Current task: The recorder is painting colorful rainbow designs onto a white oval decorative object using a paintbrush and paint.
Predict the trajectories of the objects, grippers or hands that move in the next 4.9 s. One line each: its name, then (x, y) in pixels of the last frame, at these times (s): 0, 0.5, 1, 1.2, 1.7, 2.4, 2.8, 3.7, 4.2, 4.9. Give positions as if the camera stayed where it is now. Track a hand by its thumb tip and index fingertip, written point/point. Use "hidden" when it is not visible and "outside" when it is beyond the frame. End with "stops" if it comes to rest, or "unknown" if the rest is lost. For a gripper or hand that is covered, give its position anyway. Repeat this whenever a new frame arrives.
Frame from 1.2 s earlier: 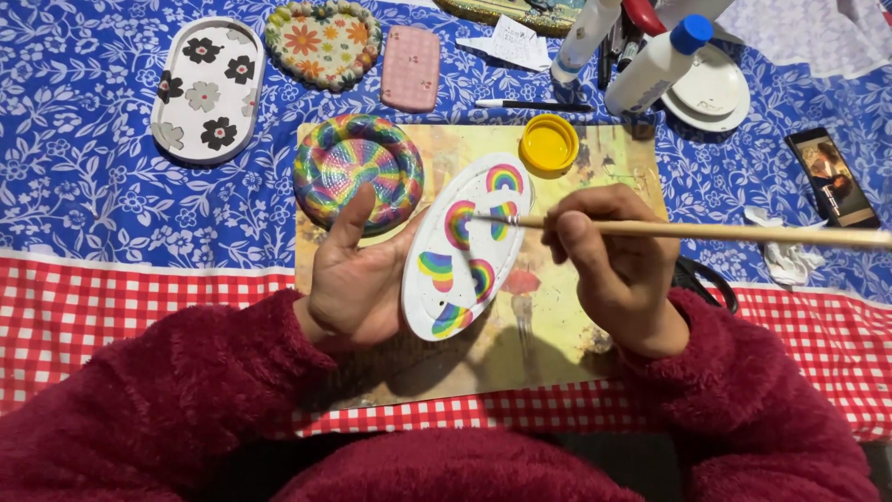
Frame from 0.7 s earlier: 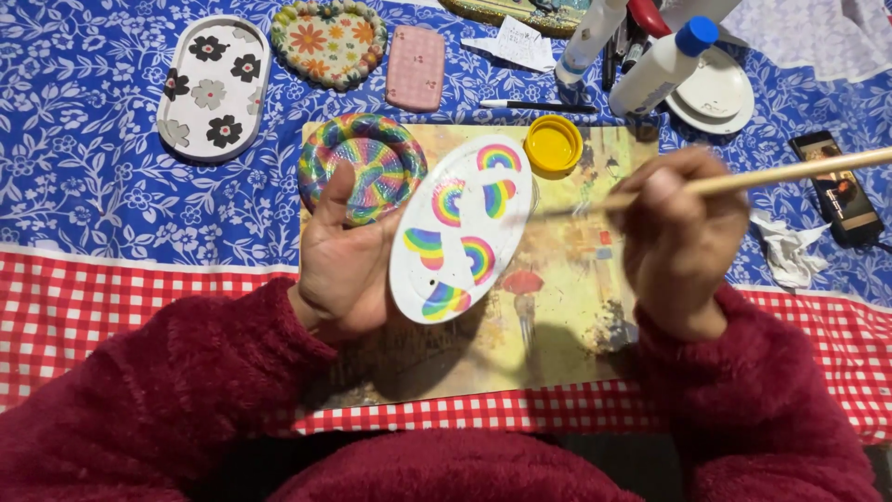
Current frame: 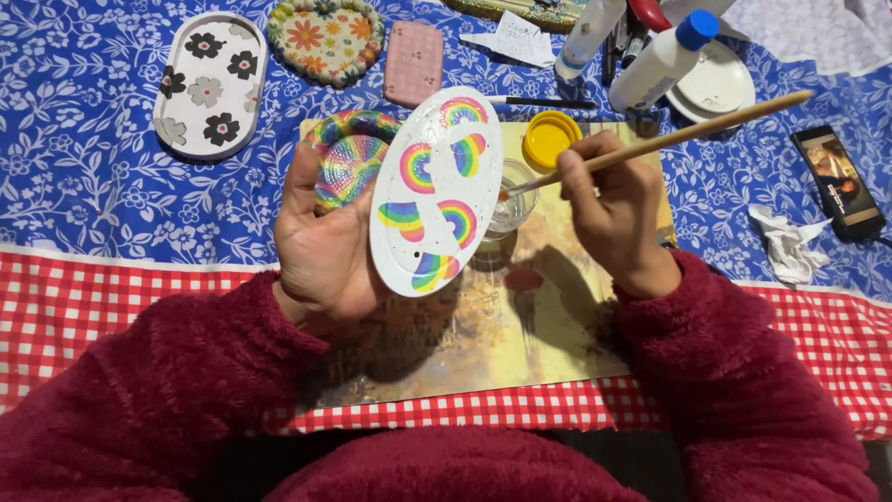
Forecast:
white oval dish with rainbow designs: (436, 191) (435, 189) (428, 182) (429, 185) (428, 183) (431, 186) (431, 185) (434, 191) (447, 212) (447, 206)
long wooden paintbrush: (652, 144) (665, 120) (642, 118) (632, 123) (608, 140) (615, 131) (617, 137) (638, 143) (646, 284) (645, 280)
left hand: (301, 145)/(438, 141) (307, 148)/(438, 137) (296, 145)/(432, 131) (297, 145)/(433, 134) (296, 144)/(432, 131) (304, 142)/(437, 132) (307, 141)/(434, 130) (309, 144)/(430, 129) (318, 158)/(464, 156) (322, 164)/(453, 148)
right hand: (561, 161)/(560, 169) (603, 127)/(593, 144) (603, 123)/(602, 140) (596, 122)/(594, 145) (593, 136)/(594, 149) (594, 121)/(594, 147) (593, 137)/(591, 149) (621, 130)/(615, 156) (557, 257)/(558, 249) (544, 273)/(542, 265)

